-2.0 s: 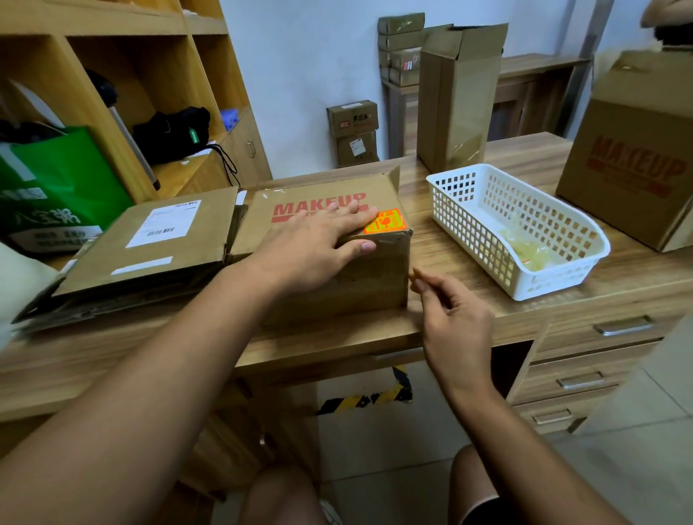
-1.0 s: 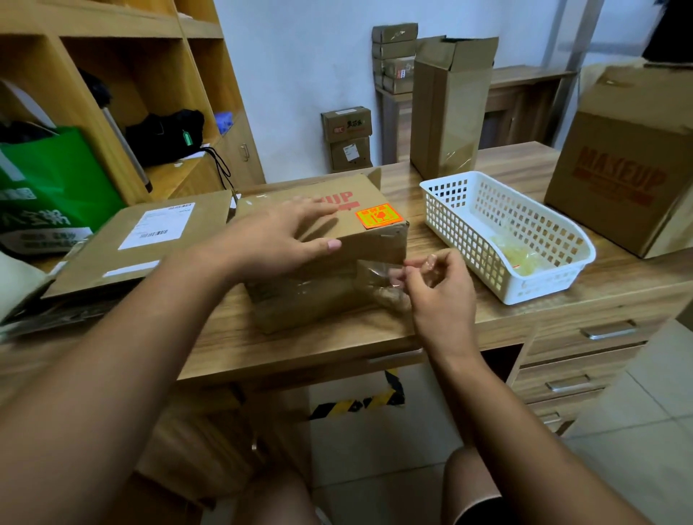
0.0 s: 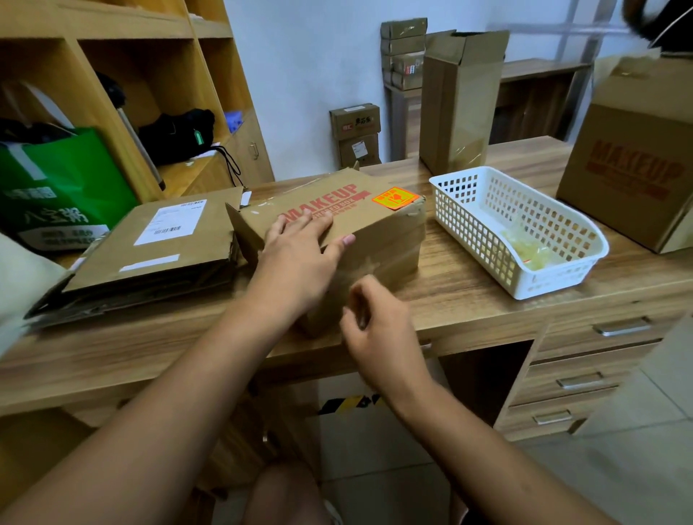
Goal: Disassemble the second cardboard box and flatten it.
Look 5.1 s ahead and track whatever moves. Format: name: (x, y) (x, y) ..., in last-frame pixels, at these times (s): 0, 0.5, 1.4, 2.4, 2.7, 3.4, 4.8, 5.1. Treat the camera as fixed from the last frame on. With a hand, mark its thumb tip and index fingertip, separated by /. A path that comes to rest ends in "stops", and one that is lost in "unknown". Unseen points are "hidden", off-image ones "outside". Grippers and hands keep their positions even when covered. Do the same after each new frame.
clear packing tape: (357, 298) (381, 280) (395, 280) (425, 282) (426, 288) (392, 310) (340, 312) (362, 272)
left hand: (347, 231)/(328, 206) (351, 232)/(323, 220) (345, 275)/(346, 209) (351, 249)/(354, 210) (367, 244)/(359, 204) (374, 238)/(360, 196) (362, 237)/(347, 207) (361, 237)/(348, 206)
right hand: (347, 309)/(348, 307) (366, 290)/(389, 296) (371, 293)/(390, 261) (417, 271)/(408, 272) (423, 273)/(416, 274) (371, 298)/(369, 297) (318, 321)/(324, 310) (379, 283)/(354, 263)

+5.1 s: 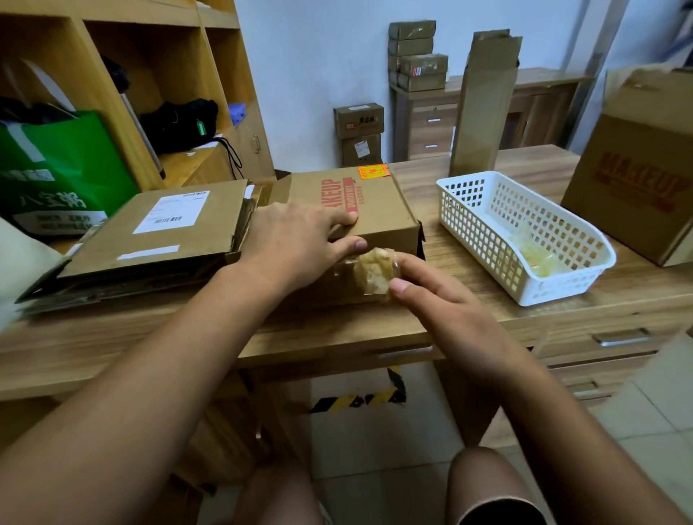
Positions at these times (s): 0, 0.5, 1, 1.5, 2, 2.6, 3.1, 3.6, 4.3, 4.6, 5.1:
MAKEUP cardboard box with orange sticker: (338, 229) (335, 230) (338, 217) (338, 217) (338, 217) (351, 230) (344, 232) (345, 231) (372, 253) (363, 246) (357, 238)
clear packing tape: (374, 271) (408, 250) (390, 240) (384, 242) (398, 234) (554, 195) (547, 222) (541, 248) stops
left hand: (370, 235)/(357, 204) (366, 232)/(358, 205) (377, 260)/(375, 223) (360, 238)/(364, 229) (381, 241)/(389, 237) (365, 216)/(358, 174) (348, 235)/(343, 203) (331, 252)/(346, 212) (290, 261)/(318, 236) (270, 242)/(296, 213) (340, 308)/(332, 228)
right hand: (389, 283)/(366, 261) (406, 252)/(406, 250) (410, 252)/(381, 237) (399, 249)/(384, 242) (408, 262)/(407, 203) (547, 211)/(542, 175) (526, 255)/(498, 246) (521, 242)/(506, 220) (449, 266)/(423, 198) (425, 284)/(408, 210) (417, 277)/(408, 224)

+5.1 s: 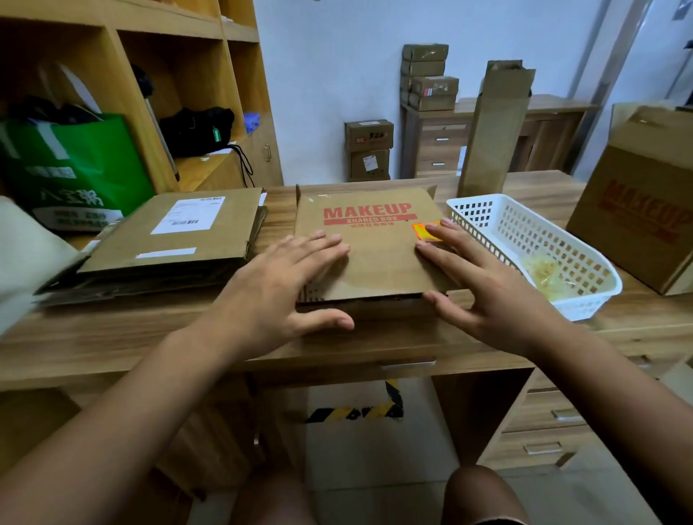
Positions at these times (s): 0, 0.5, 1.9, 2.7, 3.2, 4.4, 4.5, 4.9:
MAKEUP cardboard box with orange sticker: (371, 251) (367, 245) (370, 252) (368, 254) (365, 255) (351, 285) (351, 285) (362, 285)
left hand: (353, 318)/(348, 241) (330, 243)/(334, 234) (338, 268)/(290, 225) (348, 291)/(283, 245) (316, 310)/(270, 228) (325, 309)/(335, 294) (322, 304)/(327, 287) (290, 298)/(263, 275)
right hand: (427, 292)/(420, 240) (483, 249)/(488, 235) (397, 287)/(449, 259) (398, 298)/(429, 270) (433, 309)/(421, 283) (432, 305)/(437, 294) (428, 299)/(438, 302) (419, 306)/(458, 276)

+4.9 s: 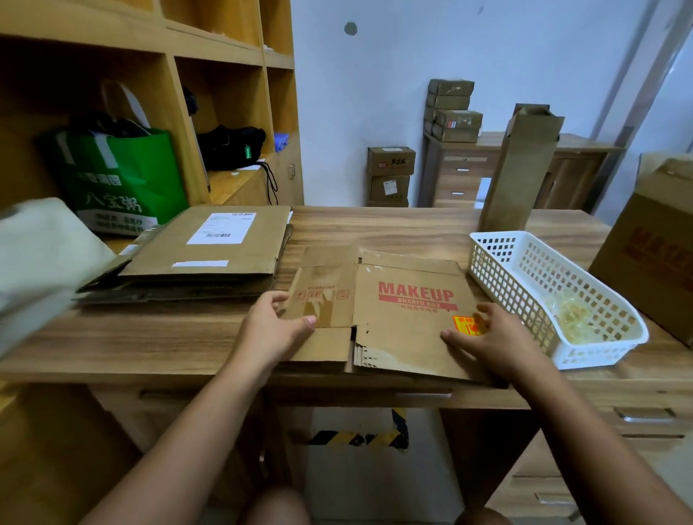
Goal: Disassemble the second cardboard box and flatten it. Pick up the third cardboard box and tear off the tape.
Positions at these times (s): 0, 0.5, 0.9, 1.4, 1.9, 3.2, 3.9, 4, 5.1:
MAKEUP cardboard box with orange sticker: (384, 310) (373, 294) (282, 226) (216, 222) (222, 251) (218, 254) (207, 234) (205, 227) (222, 230)
left hand: (314, 316)/(289, 291) (286, 310)/(275, 281) (179, 238)/(173, 212) (126, 231)/(138, 217) (167, 257)/(159, 254) (189, 265)/(188, 249) (205, 246)/(213, 229) (239, 248)/(247, 231) (348, 341)/(355, 320)
right hand: (439, 335)/(478, 308) (441, 322)/(465, 292) (337, 248)/(346, 214) (252, 231)/(263, 217) (254, 257)/(262, 247) (253, 259)/(254, 251) (284, 244)/(282, 232) (312, 253)/(307, 238) (644, 208)/(642, 173)

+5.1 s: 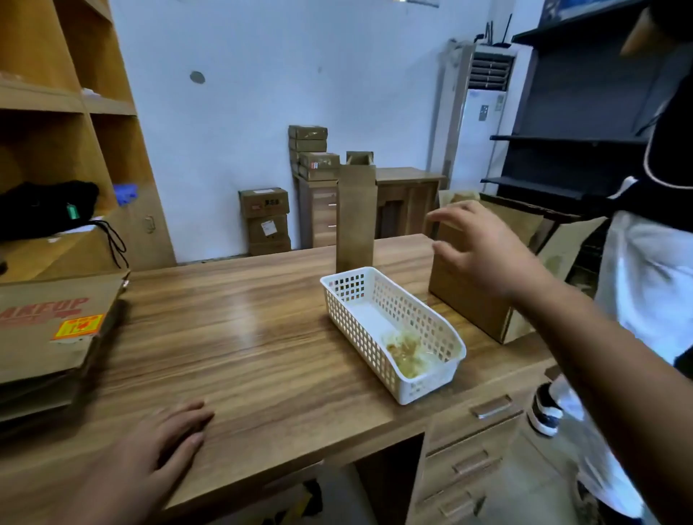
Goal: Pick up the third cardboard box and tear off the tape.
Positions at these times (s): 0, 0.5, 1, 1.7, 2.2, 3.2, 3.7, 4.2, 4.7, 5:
MAKEUP cardboard box without sticker: (498, 273) (496, 265) (532, 198) (298, 201) (246, 350) (229, 350) stops
clear packing tape strip: hidden hidden hidden hidden hidden (240, 400) (240, 400) (240, 400) (240, 400) (248, 385)
right hand: (434, 245)/(427, 216) (506, 242)/(526, 225) (557, 173)/(569, 152) (366, 152)/(374, 141) (281, 291)/(285, 281) (290, 394)/(274, 378) (279, 393)/(262, 374) (274, 385)/(266, 362) (270, 386)/(267, 362) (272, 381)/(261, 365)

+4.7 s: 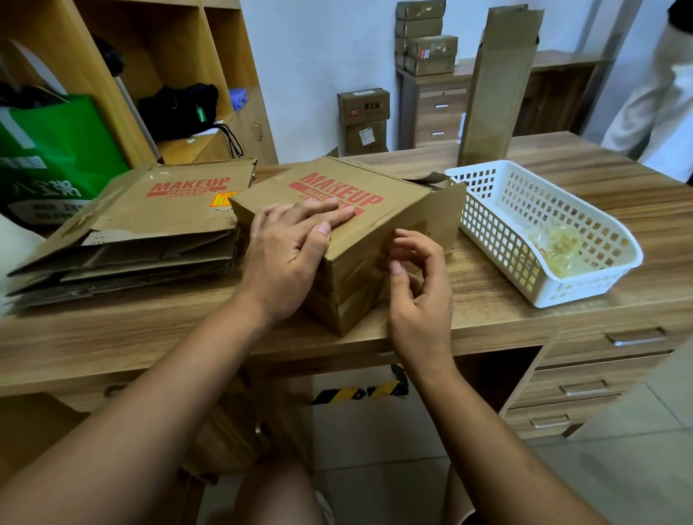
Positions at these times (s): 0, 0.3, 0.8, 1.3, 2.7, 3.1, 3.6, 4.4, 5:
clear packing tape strip: (379, 262) (383, 257) (385, 254) (381, 272) (383, 279) (392, 265) (424, 263) (412, 282) (411, 261)
left hand: (320, 216)/(351, 203) (321, 216)/(351, 205) (320, 215)/(351, 203) (321, 215)/(351, 202) (344, 208)/(356, 195) (379, 227)/(366, 193) (396, 237)/(386, 190) (409, 225)/(385, 185) (370, 235)/(376, 191)
right hand: (400, 263)/(399, 239) (401, 260)/(393, 242) (394, 241)/(401, 229) (391, 281)/(390, 258) (391, 288)/(417, 245) (404, 268)/(396, 253) (432, 274)/(426, 249) (426, 323)/(416, 298) (443, 254)/(459, 257)

